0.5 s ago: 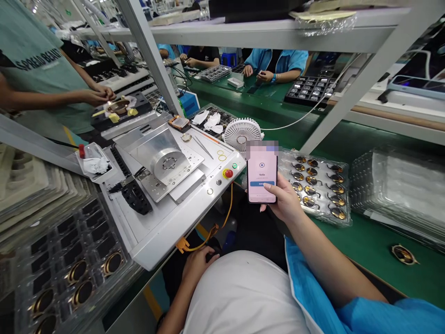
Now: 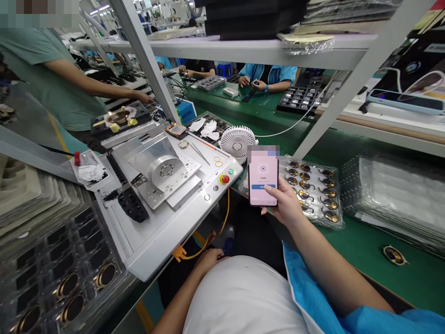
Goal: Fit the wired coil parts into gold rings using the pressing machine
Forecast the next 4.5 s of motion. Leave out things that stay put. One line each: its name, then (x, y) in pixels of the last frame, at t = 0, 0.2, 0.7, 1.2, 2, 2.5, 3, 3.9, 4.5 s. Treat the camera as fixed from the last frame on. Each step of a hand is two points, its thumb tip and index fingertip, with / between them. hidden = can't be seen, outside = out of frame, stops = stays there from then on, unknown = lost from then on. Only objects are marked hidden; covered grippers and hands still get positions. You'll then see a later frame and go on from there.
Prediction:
smartphone: (264, 177) (265, 177) (262, 179) (261, 183) (222, 222) (221, 222) (229, 210) (235, 204) (238, 201)
left hand: (228, 257)/(223, 261) (227, 256)/(220, 264) (229, 262)/(229, 264) (226, 248)/(227, 257) (228, 259)/(208, 229) (230, 263)/(208, 233) (222, 256)/(225, 259) (230, 258)/(223, 263) (230, 261)/(215, 266)
right hand: (264, 187)/(262, 177) (268, 185)/(263, 173) (265, 187)/(261, 178) (263, 191)/(259, 181) (226, 234)/(220, 214) (225, 236)/(220, 215) (234, 214)/(228, 205) (242, 205)/(234, 202) (244, 203)/(237, 198)

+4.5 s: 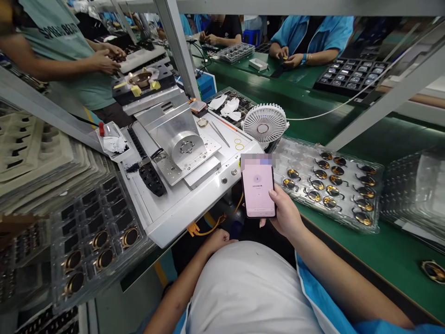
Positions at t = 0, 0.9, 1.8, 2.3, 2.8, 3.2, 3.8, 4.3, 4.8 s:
smartphone: (258, 187) (257, 180) hidden hidden (224, 184) (241, 166) (295, 158) (311, 147) (311, 148)

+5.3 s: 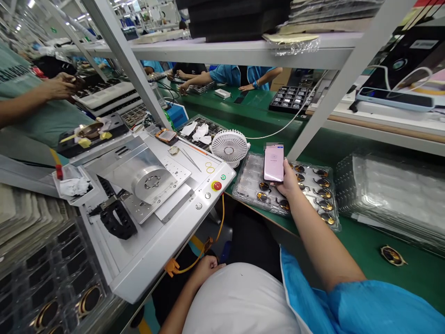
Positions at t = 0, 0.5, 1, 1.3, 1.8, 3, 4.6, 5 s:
smartphone: (274, 162) (274, 162) (274, 164) (274, 163) (226, 210) (196, 120) hidden hidden
gold ring: (33, 321) (33, 321) (33, 321) (33, 321) (33, 321) (33, 321) outside outside
left hand: (229, 266)/(212, 270) (228, 264)/(212, 270) (230, 266)/(212, 270) (229, 266)/(212, 270) (227, 263)/(221, 268) (162, 247)/(162, 256) (56, 322)/outside (1, 318)/(26, 313)
right hand: (282, 156)/(273, 158) (281, 157)/(273, 159) (281, 158)/(274, 160) (283, 159)/(274, 161) (230, 247)/(226, 205) (195, 108)/(189, 118) (123, 130)/(114, 115) (103, 145)/(89, 139)

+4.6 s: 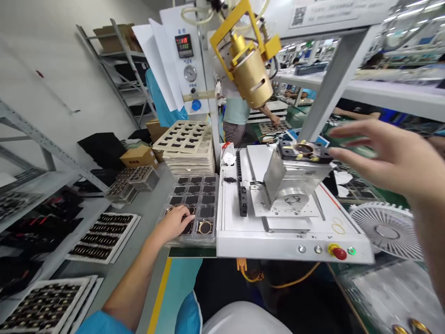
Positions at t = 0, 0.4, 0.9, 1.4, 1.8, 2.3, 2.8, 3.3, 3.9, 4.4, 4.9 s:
gold ring: (305, 148) (302, 147) (383, 221) (343, 273) (332, 270) (308, 291) (291, 289) (297, 295) (275, 287) (267, 280) (301, 317)
gold ring: (190, 212) (199, 197) (303, 144) (313, 145) (343, 142) (343, 142) (343, 142) (343, 142) hidden hidden hidden
round wired coil part: (419, 328) (419, 328) (419, 328) (419, 328) (419, 328) (419, 328) (414, 320) (351, 298) (286, 282) (280, 257) (300, 258)
left hand: (195, 215)/(190, 222) (201, 198)/(200, 203) (296, 147)/(301, 151) (308, 182)/(311, 151) (285, 266)/(285, 254) (302, 296)/(301, 275) (297, 298)/(295, 279) (301, 311)/(301, 281) (272, 289)/(283, 273) (265, 292)/(271, 252) outside/(303, 272)
right hand: (329, 154)/(329, 140) (301, 154)/(297, 146) (392, 237)/(388, 223) (340, 275)/(344, 249) (329, 270)/(343, 244) (294, 308)/(303, 267) (424, 331)/(417, 325) (361, 296)/(345, 284) (292, 281)/(289, 292) (305, 222)/(311, 220) (306, 259)/(295, 255)

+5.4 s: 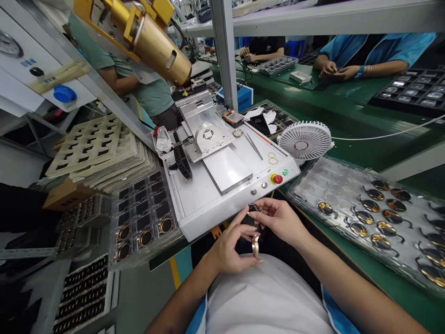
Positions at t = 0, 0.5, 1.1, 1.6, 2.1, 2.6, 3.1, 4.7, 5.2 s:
gold ring: (256, 246) (239, 228) (241, 231) (241, 232) (241, 232) (234, 218) (239, 221) hidden hidden
round wired coil part: (253, 213) (253, 221) (241, 231) (241, 232) (241, 232) (235, 218) (239, 221) hidden hidden
left hand: (260, 264)/(257, 231) (240, 241)/(236, 217) (244, 246)/(234, 222) (244, 246)/(234, 222) (245, 249)/(234, 223) (241, 229)/(231, 209) (247, 231)/(227, 203) (266, 235)/(267, 233) (183, 235)/(170, 234)
right hand: (248, 214)/(248, 210) (249, 220)/(254, 223) (239, 233)/(250, 225) (240, 234)/(246, 221) (235, 234)/(247, 231) (237, 190)/(248, 193) (241, 201)/(252, 205) unknown

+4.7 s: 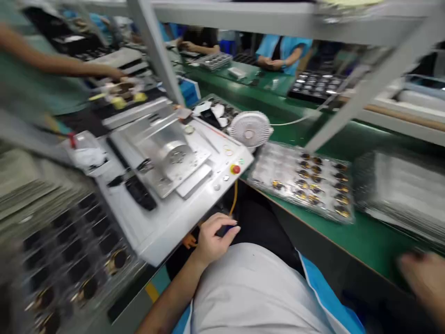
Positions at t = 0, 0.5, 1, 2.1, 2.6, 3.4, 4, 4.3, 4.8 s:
gold ring: (120, 90) (120, 90) (120, 90) (222, 141) (244, 184) (225, 224) (226, 228) (226, 231) (223, 241)
gold ring: (117, 262) (114, 266) (100, 281) (125, 96) (95, 40) (95, 40) (95, 40) hidden hidden
round wired coil part: (277, 185) (277, 185) (277, 185) (277, 185) (277, 185) (277, 185) (278, 182) (280, 182) (227, 211)
left hand: (237, 228)/(238, 226) (144, 267)/(126, 273) (115, 271)/(105, 294) (139, 100)/(147, 110) (161, 202)/(152, 177) (228, 231)/(222, 214) (230, 234)/(225, 219) (232, 237)/(227, 220) (226, 256)/(223, 213)

